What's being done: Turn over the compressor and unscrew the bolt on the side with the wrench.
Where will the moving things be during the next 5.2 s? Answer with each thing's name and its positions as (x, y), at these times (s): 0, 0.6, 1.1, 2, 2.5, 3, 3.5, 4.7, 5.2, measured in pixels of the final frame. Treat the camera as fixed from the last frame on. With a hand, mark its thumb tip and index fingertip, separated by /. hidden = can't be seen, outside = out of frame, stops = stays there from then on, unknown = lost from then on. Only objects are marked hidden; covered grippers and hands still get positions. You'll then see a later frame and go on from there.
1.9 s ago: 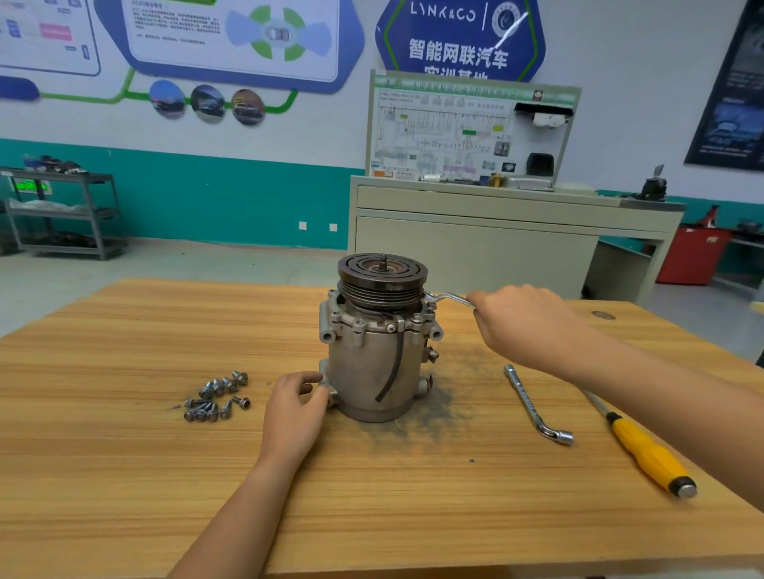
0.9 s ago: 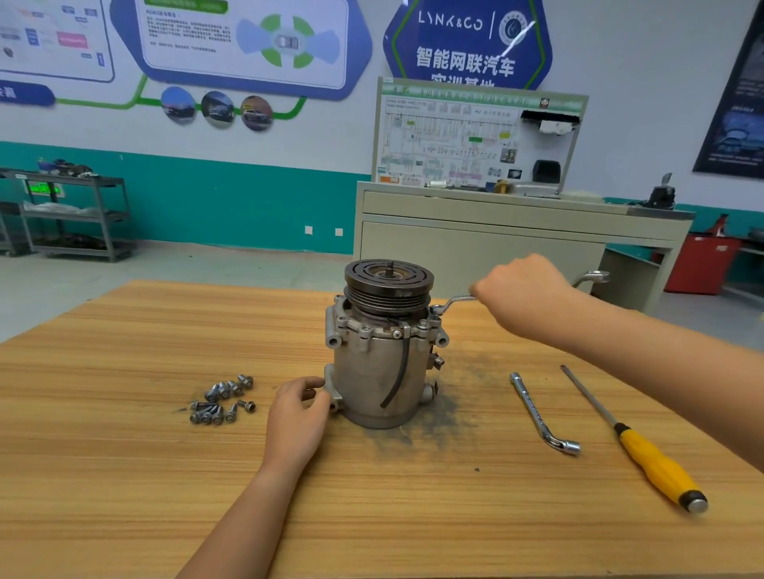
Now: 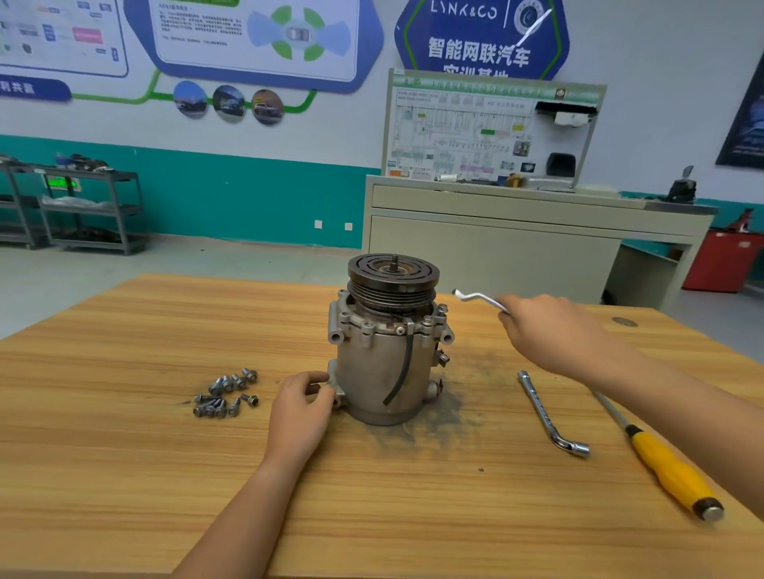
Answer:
silver offset ring wrench: (521, 315) (520, 319) (523, 302) (520, 312) (516, 314) (515, 316) (460, 281) (519, 318) (474, 285)
right hand: (498, 303)/(494, 304) (502, 307)/(489, 309) (500, 300)/(503, 307) (507, 304)/(501, 315) (495, 310)/(495, 326) (495, 317)/(491, 321) (464, 283)/(446, 273) (498, 314)/(487, 320) (475, 281)/(469, 286)

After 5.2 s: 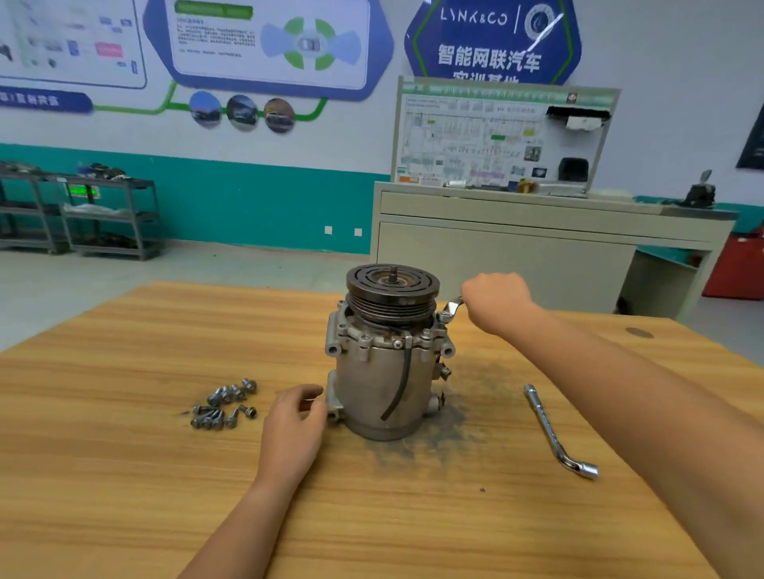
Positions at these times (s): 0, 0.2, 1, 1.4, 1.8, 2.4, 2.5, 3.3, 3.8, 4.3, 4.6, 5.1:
silver offset ring wrench: (477, 296) (495, 274) (522, 333) (519, 327) (468, 292) (519, 347) (518, 346) (518, 316) (489, 254) (510, 330) (522, 324) (465, 280)
left hand: (318, 398)/(324, 386) (317, 397)/(330, 391) (353, 411)/(336, 380) (335, 409)/(324, 370) (335, 409)/(317, 363) (337, 411)/(315, 368) (336, 410)/(314, 369) (337, 409)/(308, 365) (341, 407)/(303, 361) (343, 403)/(300, 359) (330, 401)/(295, 357) (318, 394)/(293, 359)
right hand: (478, 293)/(472, 297) (494, 274)/(488, 266) (493, 325)/(482, 322) (495, 322)/(500, 341) (475, 292)/(464, 293) (497, 336)/(496, 351) (499, 334)/(500, 349) (505, 310)/(510, 328) (483, 264)/(482, 261) (498, 330)/(488, 338) (489, 316)/(490, 322) (461, 277)/(458, 274)

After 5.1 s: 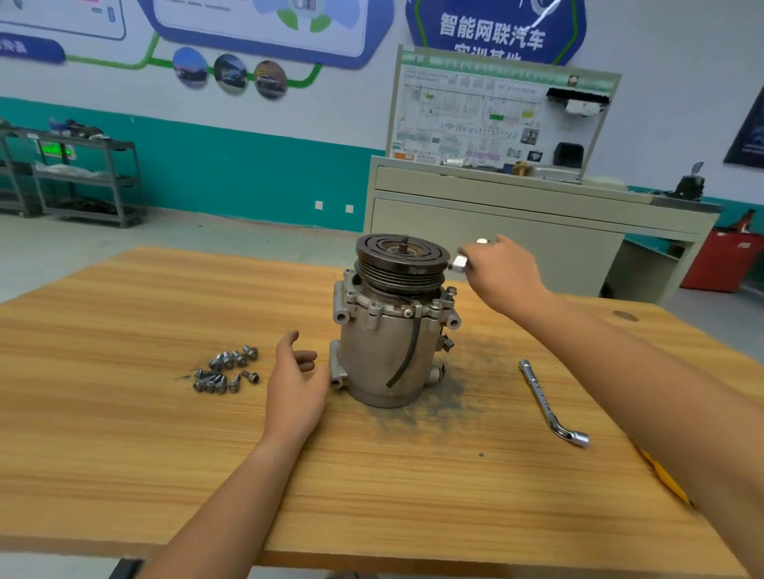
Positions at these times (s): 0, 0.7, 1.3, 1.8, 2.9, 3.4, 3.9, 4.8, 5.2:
silver offset ring wrench: (472, 253) (514, 301) (506, 274) (550, 269) (475, 359) (493, 335) (516, 308) (524, 300) (525, 296)
left hand: (321, 361)/(295, 326) (319, 366)/(306, 336) (318, 364)/(305, 333) (313, 351)/(297, 326) (457, 286)/(463, 287) (358, 279)/(338, 241) (349, 354)/(319, 308) (327, 347)/(302, 311) (331, 349)/(307, 314)
right hand: (468, 250)/(464, 247) (487, 298)/(477, 298) (495, 279)/(487, 277) (550, 241)/(535, 251) (466, 346)/(457, 356) (481, 338)/(464, 332) (511, 299)/(497, 296) (520, 293)/(506, 297) (494, 296)/(510, 306)

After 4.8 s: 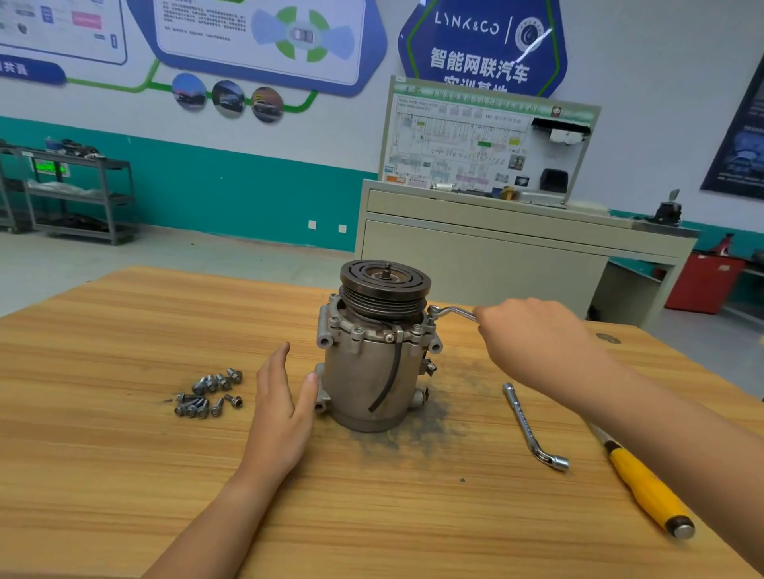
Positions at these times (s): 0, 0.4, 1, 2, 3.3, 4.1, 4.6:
silver offset ring wrench: (501, 326) (502, 323) (450, 282) (501, 310) (470, 391) (474, 395) (475, 399)
left hand: (311, 371)/(287, 335) (315, 373)/(292, 338) (316, 373)/(295, 341) (318, 378)/(298, 345) (438, 309)/(445, 311) (191, 413)/(200, 399) (218, 410)/(216, 397)
right hand: (497, 319)/(485, 323) (473, 322)/(488, 332) (455, 285)/(444, 283) (480, 309)/(470, 311) (472, 364)/(472, 361) (474, 370)/(471, 362) (477, 372)/(474, 363)

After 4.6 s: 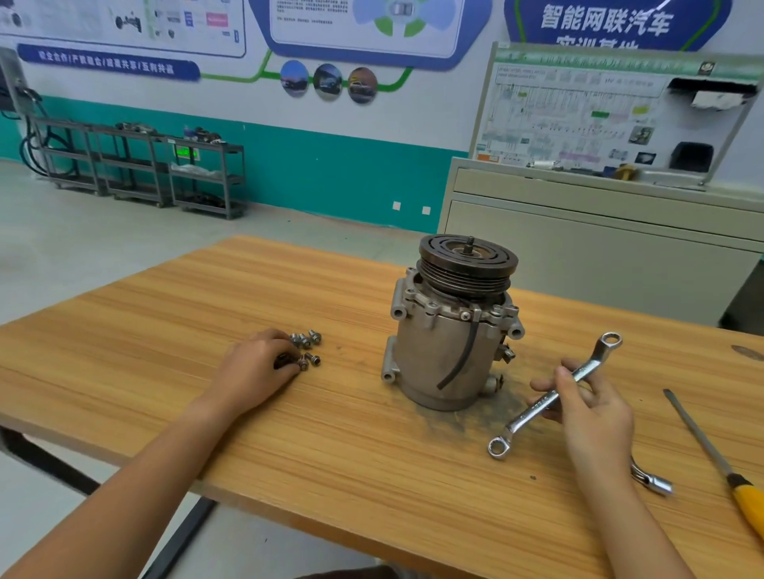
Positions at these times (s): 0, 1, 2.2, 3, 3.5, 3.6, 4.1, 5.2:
silver offset ring wrench: (556, 394) (557, 354) (563, 279) (570, 330) (584, 320) (589, 301) (551, 257) (580, 286)
grey metal compressor with pulley: (454, 325) (439, 325) (434, 320) stops
left hand: (299, 365)/(298, 354) (379, 286)/(400, 280) (402, 314)/(367, 279) (400, 322)/(362, 279) (405, 319)/(374, 281) stops
right hand: (562, 365)/(559, 355) (545, 347)/(537, 312) (560, 281)/(543, 274) (557, 320)/(536, 296) (544, 311)/(539, 273) (567, 292)/(563, 291) (544, 252)/(535, 243) (566, 285)/(554, 277)

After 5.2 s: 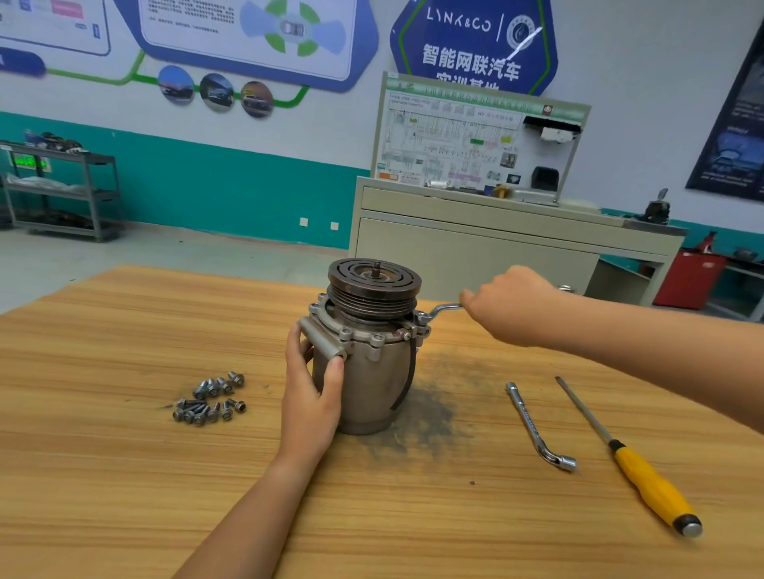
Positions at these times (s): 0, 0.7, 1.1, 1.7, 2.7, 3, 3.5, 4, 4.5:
silver offset ring wrench: (492, 301) (504, 321) (494, 331) (471, 296) (494, 334) (498, 318) (441, 284) (487, 341) (491, 328)
right hand: (481, 301)/(470, 294) (491, 310)/(486, 316) (475, 326)/(456, 322) (470, 298)/(463, 305) (476, 323)/(457, 321) (481, 314)/(466, 313) (443, 289)/(431, 275) (471, 330)/(464, 326) (481, 324)/(465, 307)

